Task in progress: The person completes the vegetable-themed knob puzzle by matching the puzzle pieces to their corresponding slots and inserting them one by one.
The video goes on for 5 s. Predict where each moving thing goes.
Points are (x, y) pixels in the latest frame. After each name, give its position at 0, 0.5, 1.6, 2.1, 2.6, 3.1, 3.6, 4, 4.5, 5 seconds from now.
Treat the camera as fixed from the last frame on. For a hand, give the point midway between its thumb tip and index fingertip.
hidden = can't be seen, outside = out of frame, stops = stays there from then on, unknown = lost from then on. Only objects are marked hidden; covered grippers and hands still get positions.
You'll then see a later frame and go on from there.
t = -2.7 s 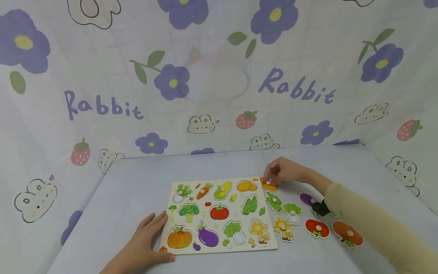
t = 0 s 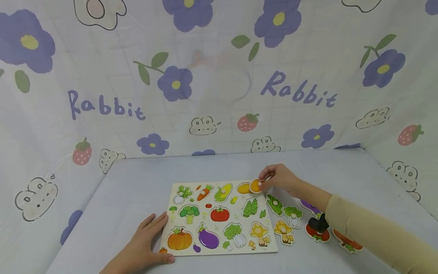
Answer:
orange potato puzzle piece: (257, 186) (252, 186) (245, 188) stops
right hand: (259, 179) (255, 180) (248, 182) (248, 182) (249, 182) (249, 182) (252, 180) (286, 176) (331, 195) (328, 201)

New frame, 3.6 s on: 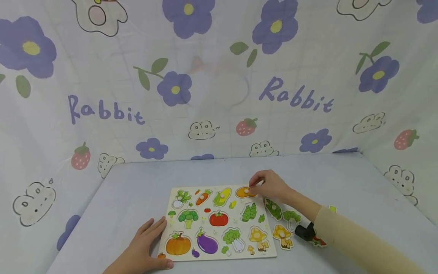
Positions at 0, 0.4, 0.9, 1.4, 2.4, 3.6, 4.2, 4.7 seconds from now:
right hand: (251, 184) (285, 180) (330, 199) (327, 204) (325, 208) (327, 203) stops

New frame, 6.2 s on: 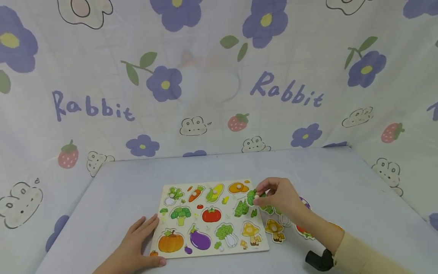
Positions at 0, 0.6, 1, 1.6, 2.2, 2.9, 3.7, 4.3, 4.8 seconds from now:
green broccoli puzzle piece: (255, 199) (207, 203) (195, 213) (191, 215) (184, 215) (182, 214) stops
right hand: (255, 191) (213, 194) (201, 202) (197, 206) (190, 204) (189, 204) (186, 206) stops

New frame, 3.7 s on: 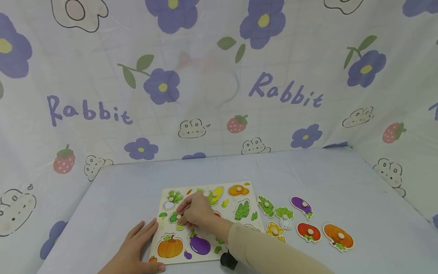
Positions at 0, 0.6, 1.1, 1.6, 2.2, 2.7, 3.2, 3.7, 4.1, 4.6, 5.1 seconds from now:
red tomato puzzle piece: (309, 232) (309, 232) (309, 232) (309, 232) (309, 232) (309, 232) (309, 232) (309, 231) (307, 229) (300, 223) (282, 222)
right hand: (185, 210) (185, 210) (187, 211) (217, 196) (271, 189) (303, 215) (304, 222) (304, 223) (301, 220) (296, 216) (281, 213)

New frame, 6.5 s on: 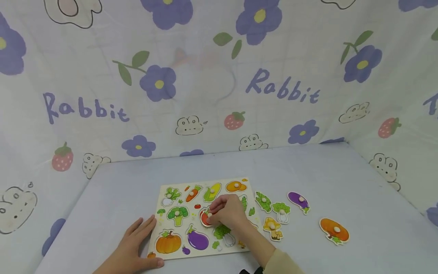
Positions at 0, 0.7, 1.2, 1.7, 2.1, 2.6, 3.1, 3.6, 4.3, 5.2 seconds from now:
right hand: (213, 207) (212, 205) (212, 205) (212, 204) (212, 205) (212, 205) (212, 205) (215, 207) (283, 200) (273, 195)

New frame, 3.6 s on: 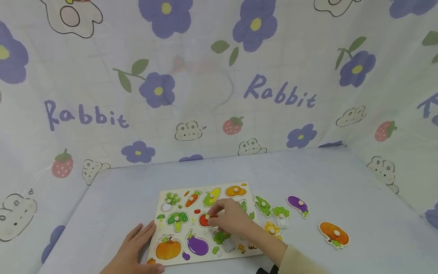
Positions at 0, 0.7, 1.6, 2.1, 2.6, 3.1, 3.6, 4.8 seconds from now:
green pea pod puzzle piece: (263, 206) (263, 206) (263, 206) (263, 206) (263, 206) (263, 206) (265, 200) (239, 210)
right hand: (214, 211) (282, 203) (272, 199) (265, 199) (260, 199) (262, 198) (265, 193) (242, 198)

